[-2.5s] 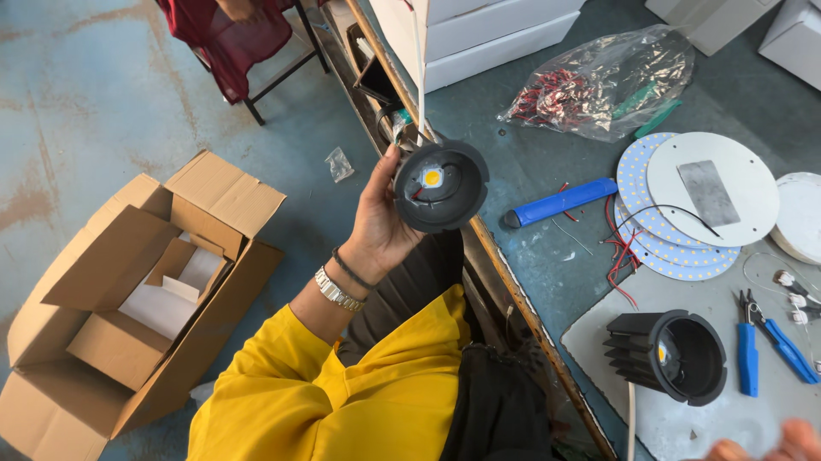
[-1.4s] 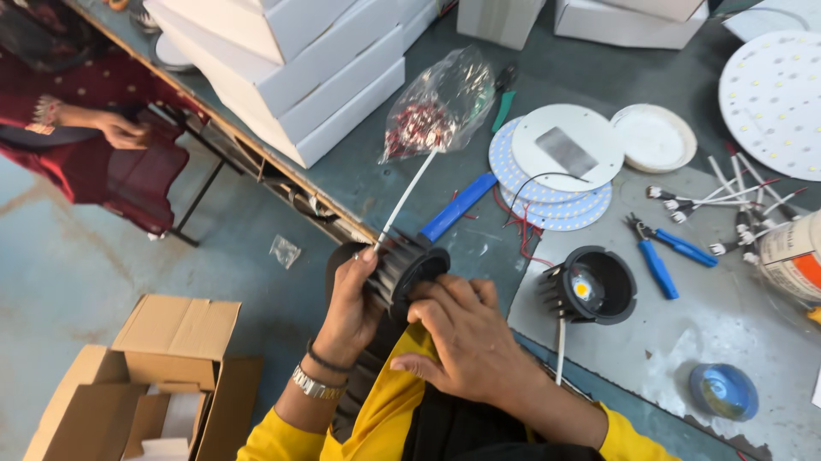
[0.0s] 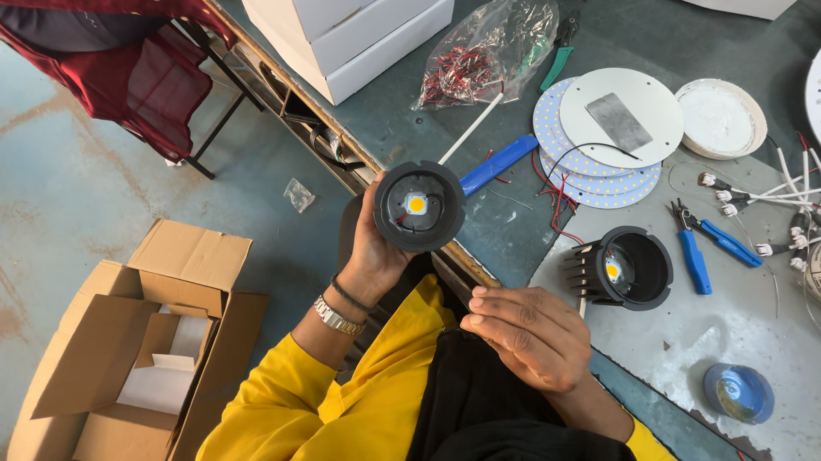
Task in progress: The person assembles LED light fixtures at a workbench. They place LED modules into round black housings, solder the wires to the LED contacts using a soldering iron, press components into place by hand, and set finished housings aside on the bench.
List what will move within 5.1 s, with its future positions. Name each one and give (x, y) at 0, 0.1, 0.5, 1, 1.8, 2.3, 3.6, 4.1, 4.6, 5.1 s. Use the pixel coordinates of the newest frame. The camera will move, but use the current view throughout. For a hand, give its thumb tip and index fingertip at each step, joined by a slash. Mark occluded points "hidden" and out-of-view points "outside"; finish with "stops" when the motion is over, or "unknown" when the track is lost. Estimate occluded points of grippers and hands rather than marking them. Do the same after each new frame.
round black LED housing with white cable: (418, 206) (421, 206) (457, 220) (477, 231) (497, 211) stops
round black LED housing with white cable: (623, 269) (623, 269) (623, 269) (623, 269) (623, 269) (693, 296) (612, 315) (612, 309) (601, 305) (595, 294)
left hand: (376, 179)/(422, 182) (378, 180)/(423, 183) (414, 188)/(442, 201) (448, 189)/(447, 212) (452, 211)/(451, 175) (600, 252)/(627, 231) (580, 299)/(592, 272) (555, 326)/(580, 291) (555, 304)/(567, 289) (540, 303)/(553, 278)
right hand: (462, 319)/(475, 315) (462, 319)/(475, 313) (467, 308)/(478, 293) (462, 266)/(516, 200) (567, 320)/(627, 288) (719, 321)/(724, 269) (560, 340)/(686, 309) (587, 357)/(610, 320) (594, 358)/(597, 308) (588, 341)/(594, 300)

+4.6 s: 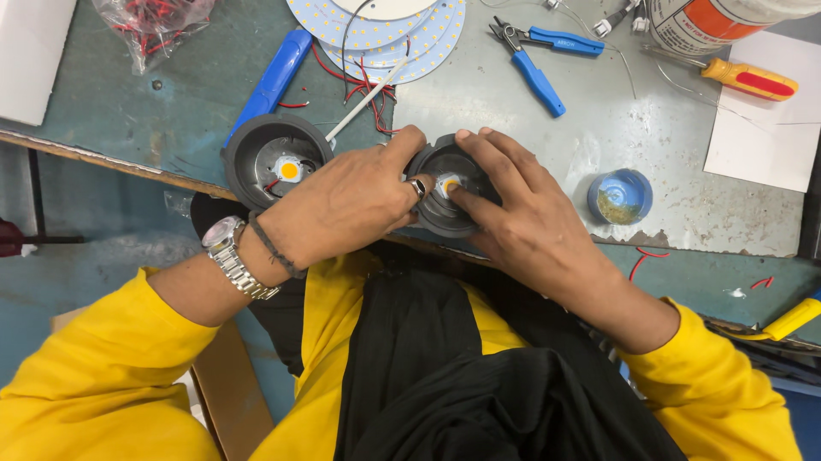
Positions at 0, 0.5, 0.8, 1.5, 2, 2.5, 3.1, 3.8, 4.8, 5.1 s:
round black LED housing with white cable: (454, 186) (445, 176) (444, 174) (444, 166) (442, 175) (442, 178) (448, 191) (456, 198) (477, 201) (482, 204)
left hand: (416, 207)/(420, 184) (405, 212)/(402, 181) (403, 212)/(400, 178) (402, 200)/(401, 167) (398, 208)/(401, 179) (391, 211)/(407, 181) (398, 231)/(424, 196) (424, 247)/(440, 193) (457, 254)/(455, 198) (454, 258)/(455, 211)
right hand: (477, 236)/(452, 191) (465, 224)/(447, 183) (464, 224)/(446, 182) (469, 221)/(446, 171) (485, 220)/(447, 180) (489, 213)/(445, 184) (629, 206)/(675, 164) (585, 235)/(613, 212) (638, 243)/(664, 208) (581, 264)/(581, 214)

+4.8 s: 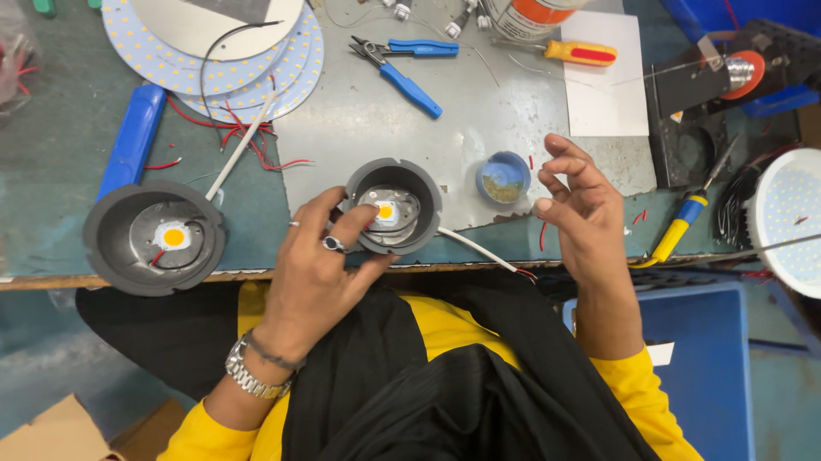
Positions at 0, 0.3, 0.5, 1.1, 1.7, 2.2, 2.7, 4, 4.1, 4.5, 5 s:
round black LED housing with white cable: (391, 206) (399, 208) (402, 211) (409, 213) stops
left hand: (388, 260)/(370, 209) (386, 264)/(374, 221) (379, 263)/(372, 226) (382, 261)/(372, 239) (386, 260)/(367, 244) (386, 261)/(368, 244) (386, 261)/(373, 235) (389, 273)/(379, 229) stops
right hand: (538, 206)/(549, 171) (495, 237)/(482, 195) (433, 253)/(413, 216) (413, 264)/(397, 225) (408, 262)/(401, 225) (410, 259)/(401, 223) (410, 260)/(404, 225) (589, 191)/(520, 166) (584, 192)/(522, 167) (526, 204)/(522, 176) (508, 201)/(501, 182)

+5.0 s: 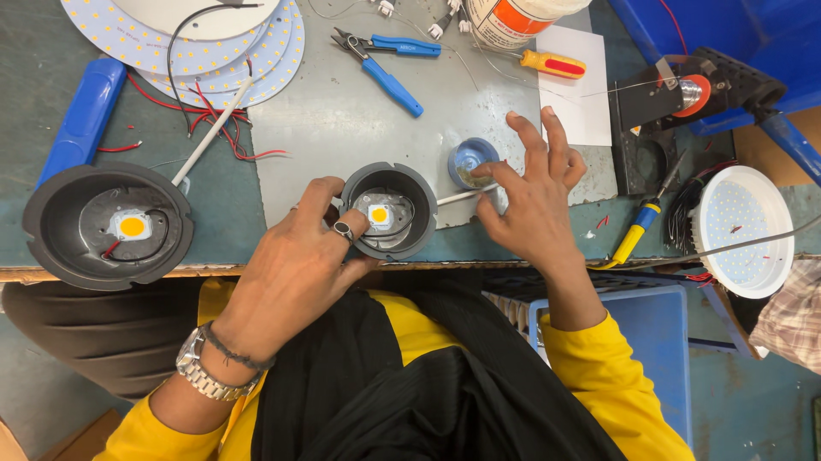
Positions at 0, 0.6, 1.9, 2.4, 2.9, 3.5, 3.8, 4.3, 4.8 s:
round black LED housing with white cable: (389, 211) (388, 210) (397, 208) (395, 210) (377, 200) (397, 196) (397, 196) (379, 194) (378, 191)
left hand: (371, 264)/(361, 220) (374, 262)/(363, 215) (383, 259)/(370, 194) (380, 261)/(368, 196) (375, 255)/(354, 185) (493, 321)/(501, 289) (415, 296)/(403, 272) (360, 257)/(332, 220) (362, 254)/(335, 222)
right hand: (485, 201)/(479, 182) (506, 210)/(500, 185) (408, 239)/(394, 211) (455, 219)/(444, 196) (531, 209)/(523, 166) (534, 203)/(519, 164) (503, 212)/(487, 177) (409, 207)/(399, 182) (402, 209)/(394, 184)

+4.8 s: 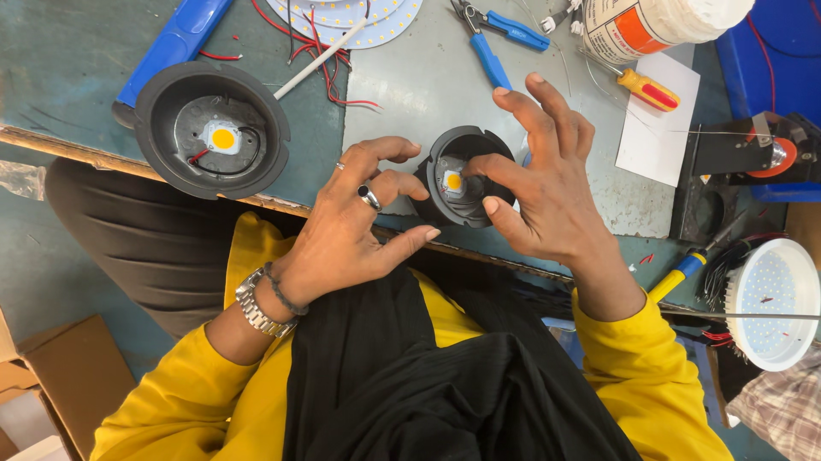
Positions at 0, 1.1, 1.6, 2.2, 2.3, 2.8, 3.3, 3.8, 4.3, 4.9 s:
round black LED housing with white cable: (467, 177) (465, 179) (479, 160) (460, 145) (459, 142) (481, 102) (519, 102) (519, 102) (519, 102) (502, 145)
small blue cup of flux: (542, 169) (542, 169) (550, 126) (578, 116) (581, 111) (595, 153) (609, 195) (608, 195) (623, 194) (623, 194)
blue-handled wire cutters: (490, 36) (490, 36) (490, 36) (490, 36) (490, 36) (496, 34) (508, 41) stops
left hand: (430, 234)/(416, 196) (449, 285)/(447, 254) (551, 249)/(595, 203) (568, 174)/(602, 93) (575, 173)/(604, 85) (607, 107)/(646, 17) (599, 221)/(667, 160) (592, 216)/(657, 157) (612, 251)/(669, 207) (473, 151)/(478, 92)
right hand: (481, 200)/(474, 173) (633, 191)/(610, 161) (609, 216)/(592, 171) (602, 196)/(599, 142) (612, 186)/(607, 131) (663, 159)/(676, 98) (624, 247)/(647, 198) (617, 260)/(619, 216) (623, 253)/(664, 228) (478, 196)/(600, 133)

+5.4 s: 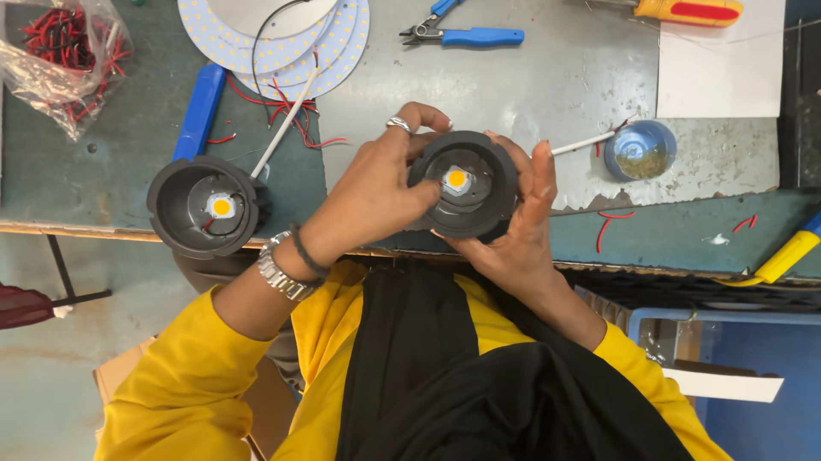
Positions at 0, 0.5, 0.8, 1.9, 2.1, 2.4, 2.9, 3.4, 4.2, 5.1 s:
round black LED housing with white cable: (463, 186) (455, 182) (453, 184) (460, 184) (461, 182) (460, 186) (470, 180) (476, 175) (468, 181) (468, 182)
right hand: (437, 227)/(546, 147) (432, 226)/(534, 143) (430, 226)/(529, 145) (436, 220)/(534, 144) (437, 221)/(534, 144) (434, 226)/(532, 145) (452, 213)/(476, 185) (454, 219)/(464, 179) (444, 223)/(464, 174) (445, 223)/(465, 187)

